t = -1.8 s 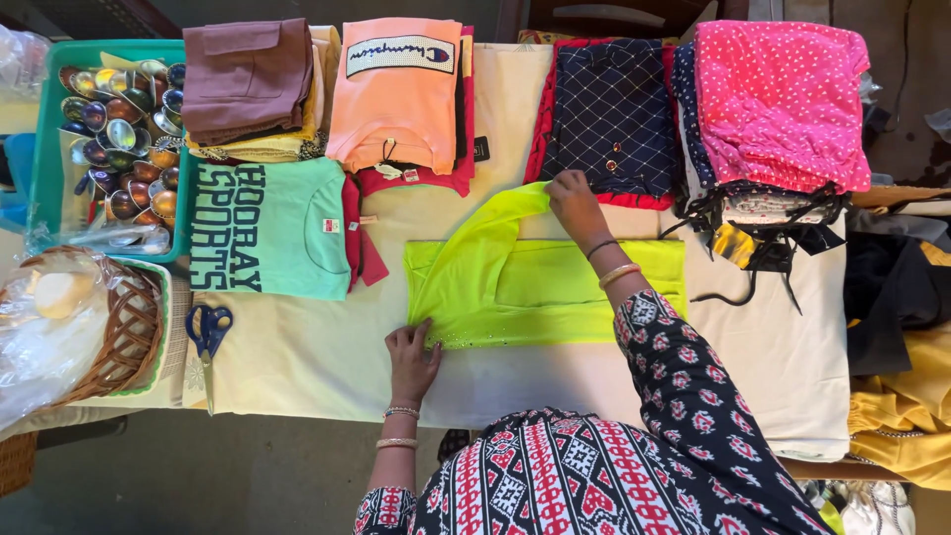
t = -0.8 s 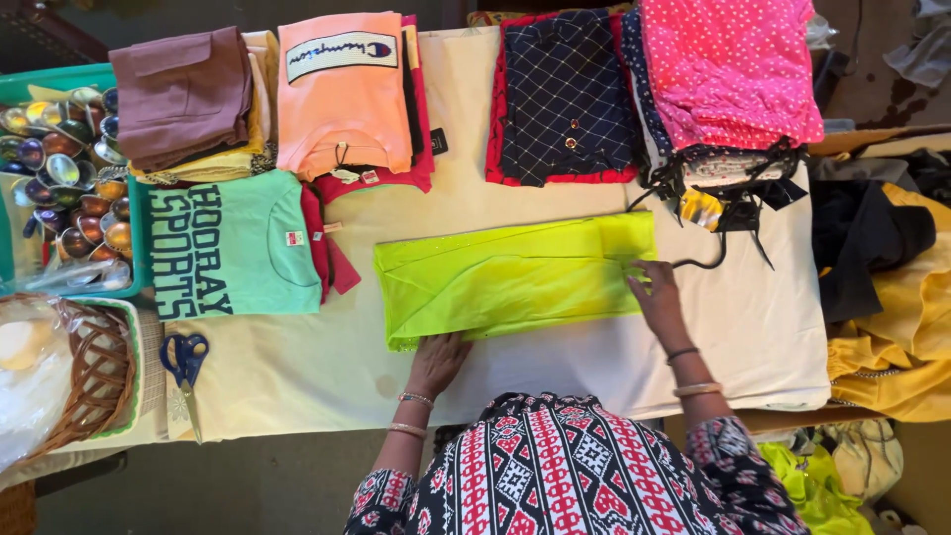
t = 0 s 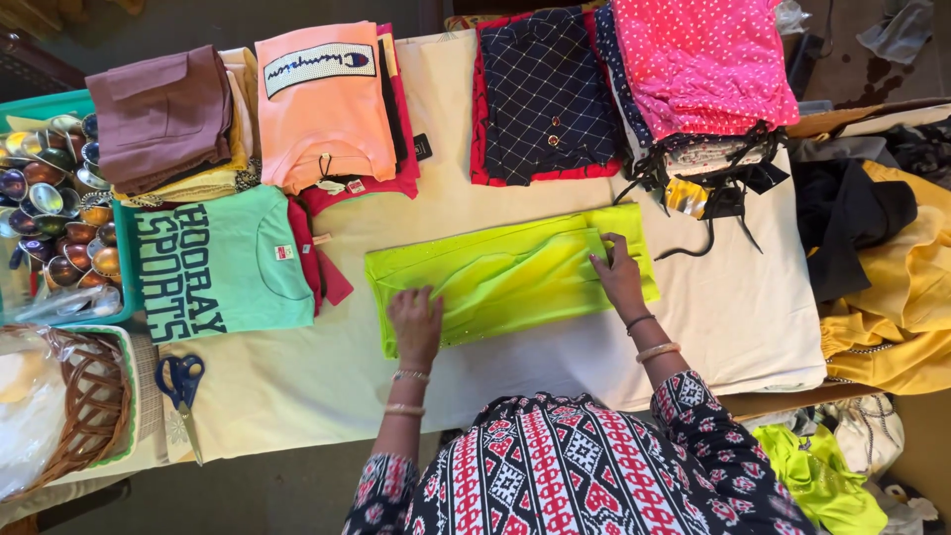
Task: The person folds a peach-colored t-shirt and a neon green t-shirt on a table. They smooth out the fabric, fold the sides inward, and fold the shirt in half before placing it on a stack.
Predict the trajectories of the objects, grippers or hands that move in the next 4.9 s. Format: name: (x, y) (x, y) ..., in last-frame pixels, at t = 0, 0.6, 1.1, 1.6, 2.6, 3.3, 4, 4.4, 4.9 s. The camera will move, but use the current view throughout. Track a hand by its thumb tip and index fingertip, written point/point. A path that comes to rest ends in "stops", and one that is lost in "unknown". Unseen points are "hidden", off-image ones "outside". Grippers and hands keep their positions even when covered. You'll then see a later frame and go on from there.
left hand: (440, 300)/(431, 291) (447, 290)/(441, 284) (420, 331)/(408, 325) (419, 324)/(409, 320) (489, 313)/(471, 275) (483, 319)/(459, 280) (387, 333)/(353, 311) (491, 313)/(474, 276) (515, 312)/(507, 277)
right hand: (591, 255)/(605, 239) (602, 273)/(601, 257) (482, 275)/(476, 262) (460, 268)/(460, 260) (547, 287)/(560, 246) (548, 261)/(563, 223) (615, 262)/(653, 236) (617, 260)/(655, 243) (605, 243)/(616, 236)

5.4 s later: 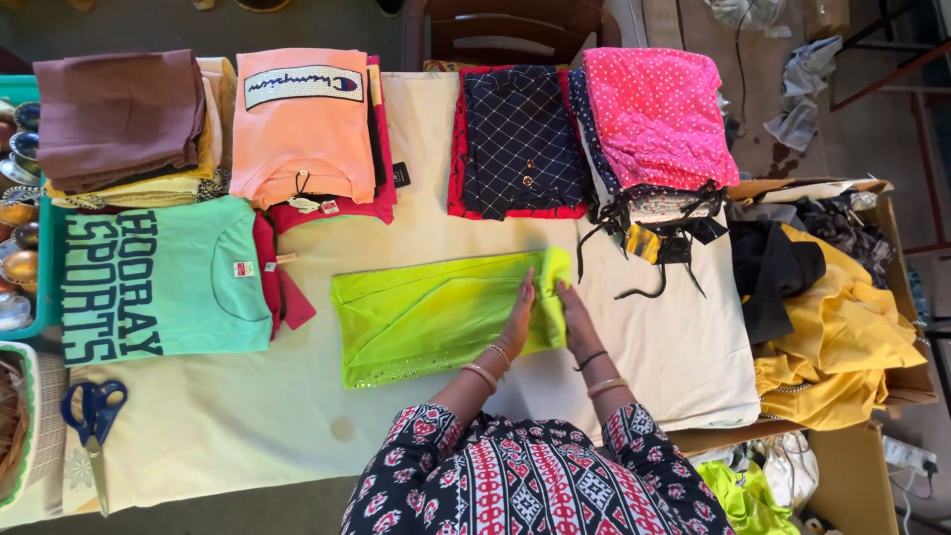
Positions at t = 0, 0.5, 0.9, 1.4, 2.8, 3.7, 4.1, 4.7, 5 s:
neon green t-shirt: (450, 317) (433, 320) (425, 319) (425, 318) (435, 316) (418, 317) (422, 319) (427, 322) (430, 323)
left hand: (531, 287)/(533, 266) (470, 309)/(471, 281) (394, 342)/(370, 299) (403, 330)/(359, 285) (393, 277)/(383, 265) (460, 323)/(435, 290) (395, 327)/(356, 305) (403, 294)/(371, 265) (388, 307)/(361, 280)
right hand: (560, 282)/(548, 276) (496, 298)/(482, 286) (401, 339)/(390, 329) (464, 313)/(459, 284) (488, 279)/(491, 271) (453, 323)/(458, 286) (448, 328)/(463, 287) (450, 332)/(464, 289) (467, 330)/(490, 291)

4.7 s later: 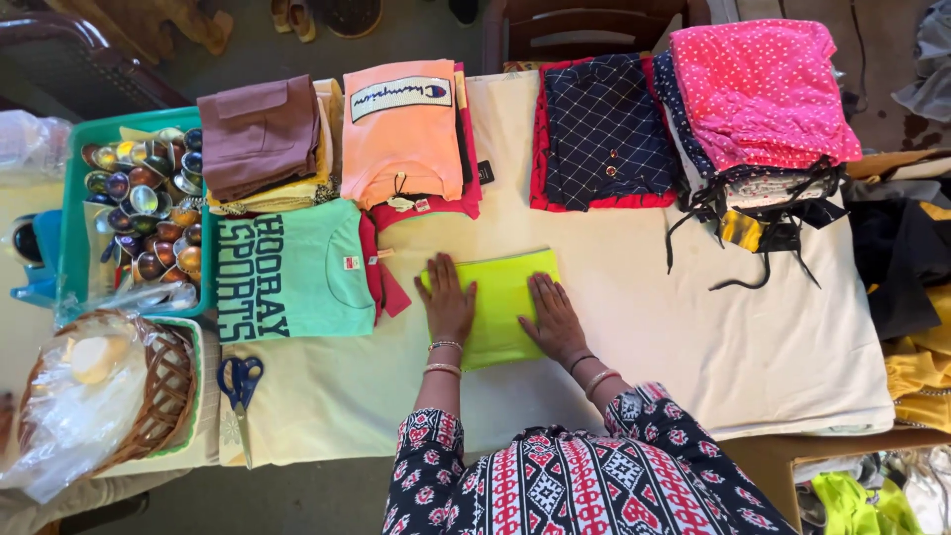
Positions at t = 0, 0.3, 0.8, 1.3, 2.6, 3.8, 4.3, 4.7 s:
neon green t-shirt: (496, 308) (499, 309) (506, 303) (475, 315) (549, 299) (546, 308) stops
left hand: (474, 282)/(443, 255) (460, 295)/(435, 268) (491, 335)/(473, 304) (456, 301)/(478, 283) (522, 320)/(519, 290) (470, 325)/(463, 309) (532, 265)/(525, 226) (532, 265)/(524, 251)
right hand: (519, 317)/(532, 275) (535, 316)/(557, 278) (550, 292)/(555, 276) (495, 282)/(490, 257) (593, 299)/(587, 282) (602, 351)/(611, 334) (580, 330)/(594, 312) (586, 335)/(584, 309)

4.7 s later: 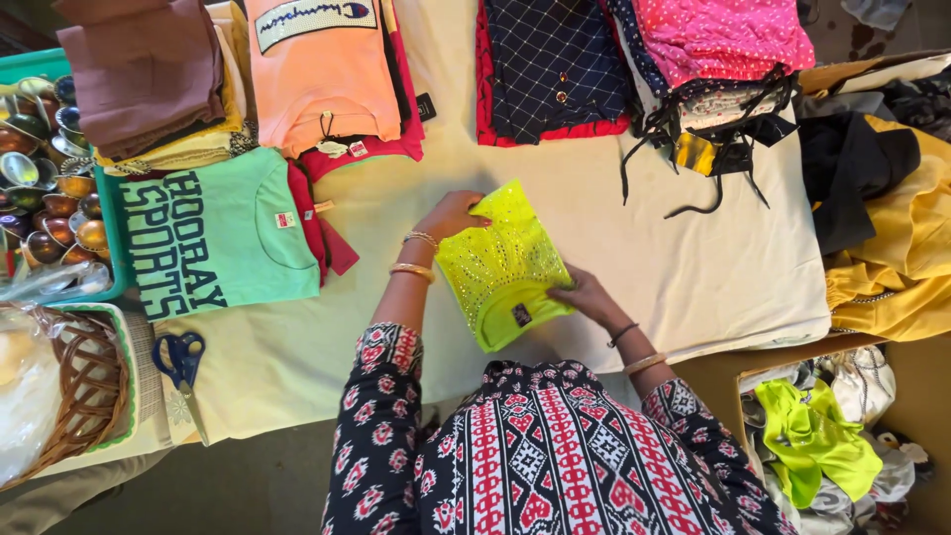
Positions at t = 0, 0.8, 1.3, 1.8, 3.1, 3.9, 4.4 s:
neon green t-shirt: (504, 266) (479, 281) (485, 282) (481, 277) (432, 294) (458, 323) (459, 326)
left hand: (489, 224)/(479, 209) (416, 335)/(434, 319) (485, 289)/(476, 269) (484, 280)/(454, 246) (338, 353)/(296, 336) (363, 371)/(330, 373) (340, 359)/(320, 354)
right hand: (548, 291)/(545, 265) (542, 321)/(535, 301) (522, 255)/(530, 238) (506, 285)/(509, 255) (540, 293)/(558, 257) (562, 261)/(571, 243) (547, 241)/(560, 222)

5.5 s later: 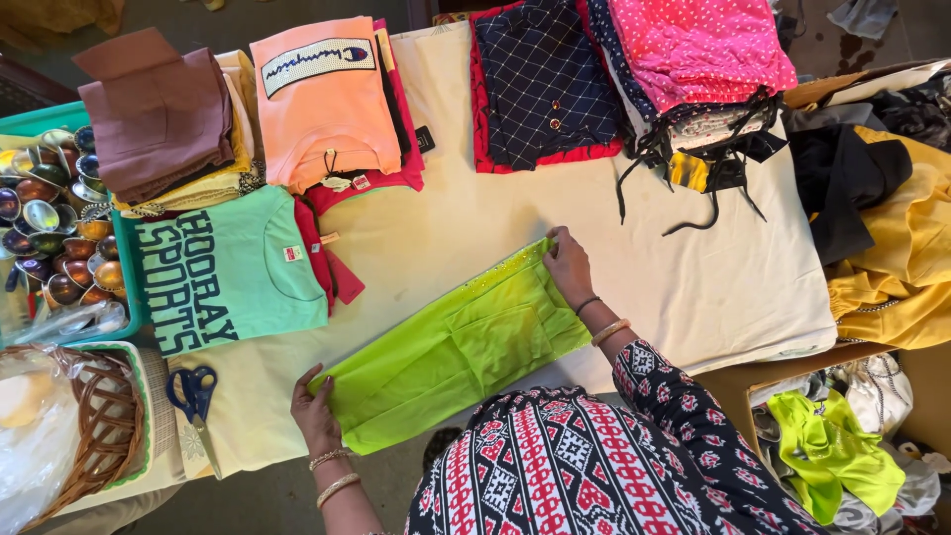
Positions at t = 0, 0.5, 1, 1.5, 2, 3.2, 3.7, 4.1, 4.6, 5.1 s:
left hand: (333, 377)/(320, 364) (336, 376)/(320, 361) (326, 374)/(314, 364) (483, 350)/(476, 320) (431, 368)/(433, 354) (339, 364)/(338, 364) (324, 361)/(324, 356) (319, 362)/(315, 367) (328, 360)/(314, 356) (423, 338)/(390, 313)
right hand: (545, 254)/(551, 234) (543, 263)/(547, 248) (533, 285)/(540, 271) (532, 290)/(538, 264) (455, 344)/(449, 327) (546, 241)/(554, 237) (546, 239)/(550, 227) (545, 233)/(542, 227) (545, 233)/(540, 222) (498, 307)/(488, 268)

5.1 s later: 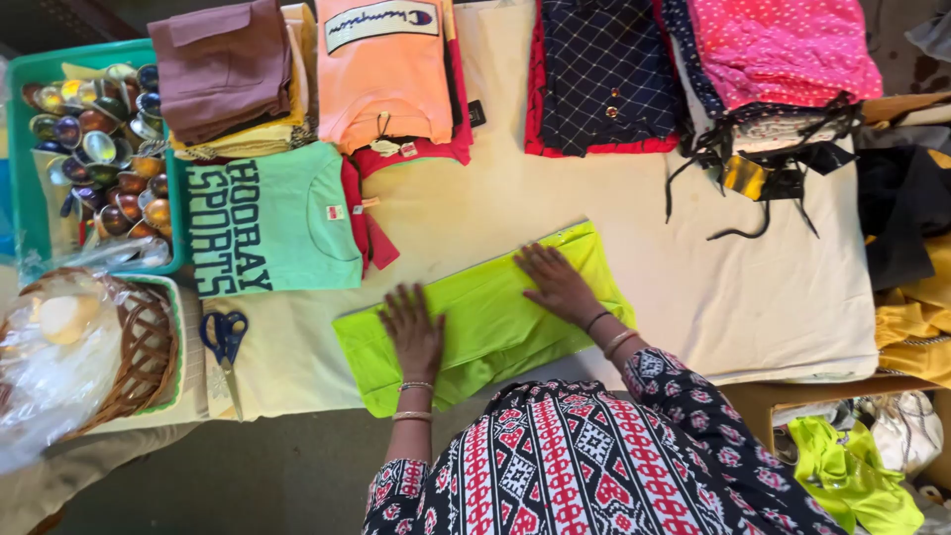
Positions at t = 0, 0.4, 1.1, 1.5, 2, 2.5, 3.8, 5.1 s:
neon green t-shirt: (484, 318) (481, 328) (481, 325) (484, 323) (483, 319) (481, 322) (486, 320) (502, 306)
left hand: (442, 314)/(413, 285) (377, 334)/(336, 322) (352, 362)/(351, 353) (404, 377)/(390, 376) (415, 357)/(417, 336) (399, 362)/(390, 335) (409, 369)/(392, 360) (415, 370)/(397, 342)
right hand: (522, 294)/(517, 254) (538, 276)/(546, 231) (537, 281)/(539, 240) (517, 314)/(508, 291) (536, 305)/(527, 291) (547, 303)/(538, 278) (477, 361)/(467, 349) (438, 345)/(432, 312)

